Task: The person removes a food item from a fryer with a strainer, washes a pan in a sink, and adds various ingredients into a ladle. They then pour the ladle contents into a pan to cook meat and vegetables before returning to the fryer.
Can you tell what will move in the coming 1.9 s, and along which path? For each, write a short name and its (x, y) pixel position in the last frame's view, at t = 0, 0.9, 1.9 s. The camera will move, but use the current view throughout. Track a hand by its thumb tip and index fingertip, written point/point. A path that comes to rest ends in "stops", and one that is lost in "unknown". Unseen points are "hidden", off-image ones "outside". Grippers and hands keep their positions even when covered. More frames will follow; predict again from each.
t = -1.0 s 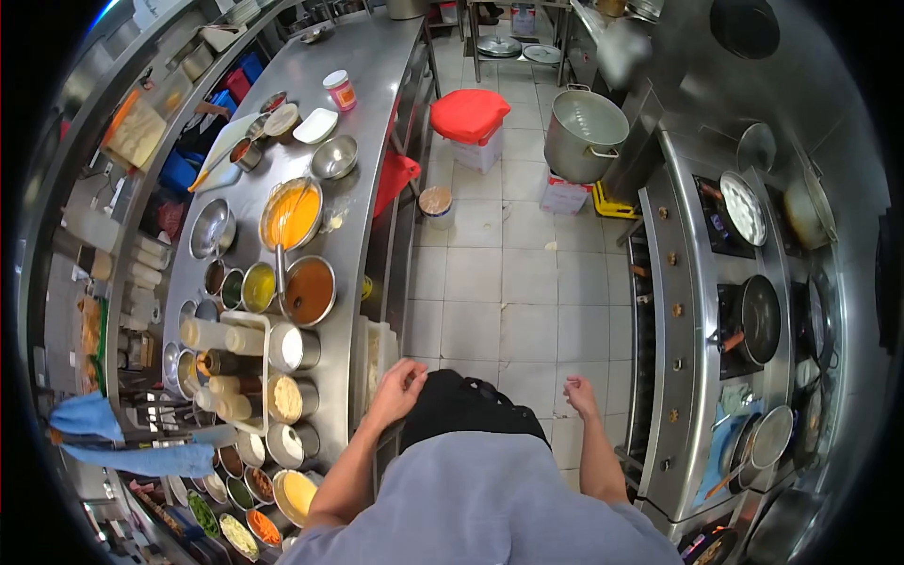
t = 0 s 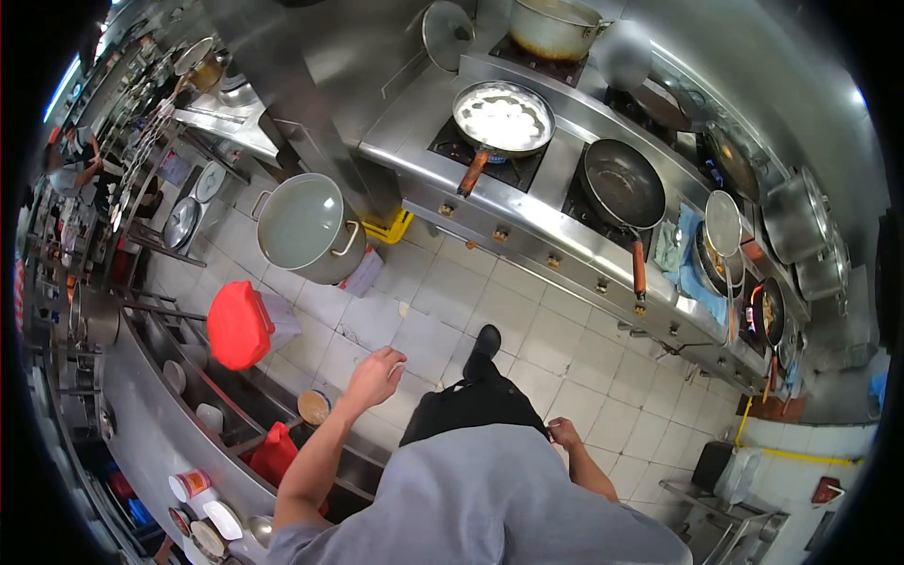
left hand: (400, 370)/(400, 363) (397, 328)/(394, 332) (457, 154)/(456, 163)
right hand: (547, 427)/(548, 425) (553, 407)/(551, 407) (512, 429)/(514, 428)

